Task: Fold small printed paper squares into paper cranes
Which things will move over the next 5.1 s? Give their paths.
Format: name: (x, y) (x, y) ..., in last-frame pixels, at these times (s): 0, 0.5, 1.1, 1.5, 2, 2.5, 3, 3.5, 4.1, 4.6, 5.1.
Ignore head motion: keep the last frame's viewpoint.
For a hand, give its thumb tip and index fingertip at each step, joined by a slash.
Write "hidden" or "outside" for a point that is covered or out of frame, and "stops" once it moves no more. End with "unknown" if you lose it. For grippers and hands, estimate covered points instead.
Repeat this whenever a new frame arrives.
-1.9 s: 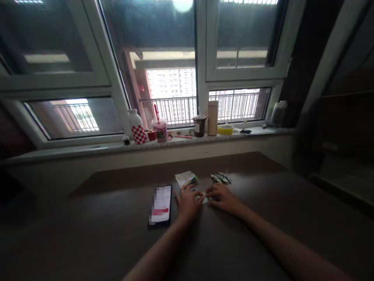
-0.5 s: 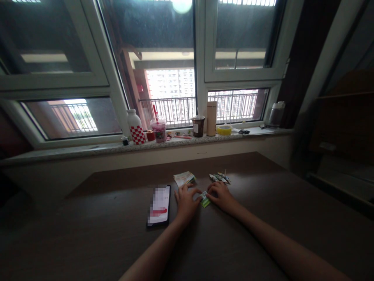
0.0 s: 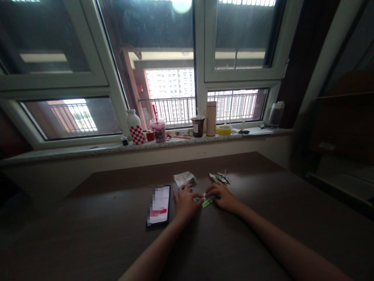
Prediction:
right hand: (214, 198)/(206, 198) (210, 197)/(207, 199) (208, 197)/(208, 197) (206, 195)/(206, 195) (206, 194)/(206, 195) (206, 195)/(208, 196) (206, 195)/(208, 196) (206, 194)/(207, 195) stops

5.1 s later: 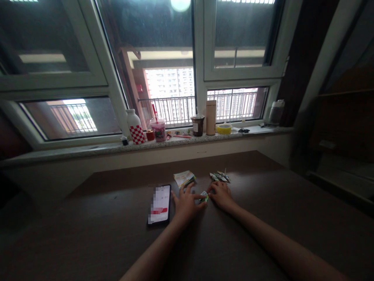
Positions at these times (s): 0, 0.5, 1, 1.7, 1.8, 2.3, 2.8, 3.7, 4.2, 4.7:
left hand: (207, 204)/(205, 197) (206, 203)/(206, 197) (204, 202)/(205, 197) (203, 202)/(204, 197) (203, 202)/(204, 197) (203, 203)/(204, 198) (204, 203)/(205, 197) (204, 201)/(201, 194) (200, 200)/(202, 195) (200, 197)/(201, 197)

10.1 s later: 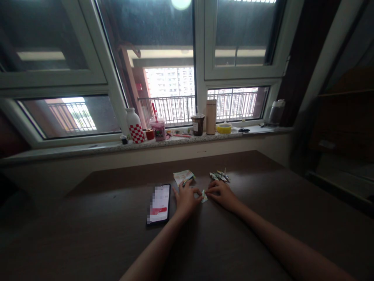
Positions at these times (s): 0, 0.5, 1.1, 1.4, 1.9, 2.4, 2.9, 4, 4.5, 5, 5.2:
left hand: (202, 197)/(202, 196) (204, 196)/(203, 197) (204, 197)/(203, 196) (204, 197)/(203, 197) (204, 197)/(202, 197) (204, 197)/(202, 197) (204, 197)/(202, 196) (206, 203)/(203, 198) (204, 200)/(202, 198) (202, 199)/(203, 198) (202, 197)/(203, 197)
right hand: (207, 194)/(205, 193) (207, 196)/(204, 195) (208, 196)/(205, 195) (207, 193)/(204, 191) (208, 192)/(205, 190) (206, 191)/(206, 191) (206, 195)/(206, 192) (207, 201)/(205, 199) (206, 202)/(205, 200) (207, 199)/(205, 199) (207, 196)/(208, 197)

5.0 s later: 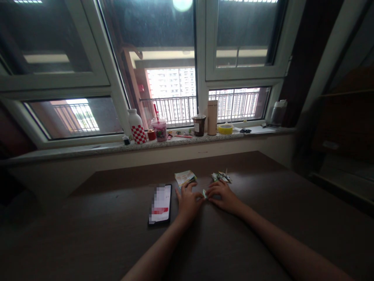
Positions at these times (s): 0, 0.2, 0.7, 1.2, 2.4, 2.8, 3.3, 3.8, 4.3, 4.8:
left hand: (204, 199)/(205, 199) (204, 197)/(204, 198) (205, 197)/(204, 196) (205, 197)/(204, 196) (204, 199)/(203, 196) (205, 199)/(203, 196) (203, 199)/(203, 196) (202, 199)/(203, 196) (204, 199)/(203, 195) (203, 198)/(200, 190)

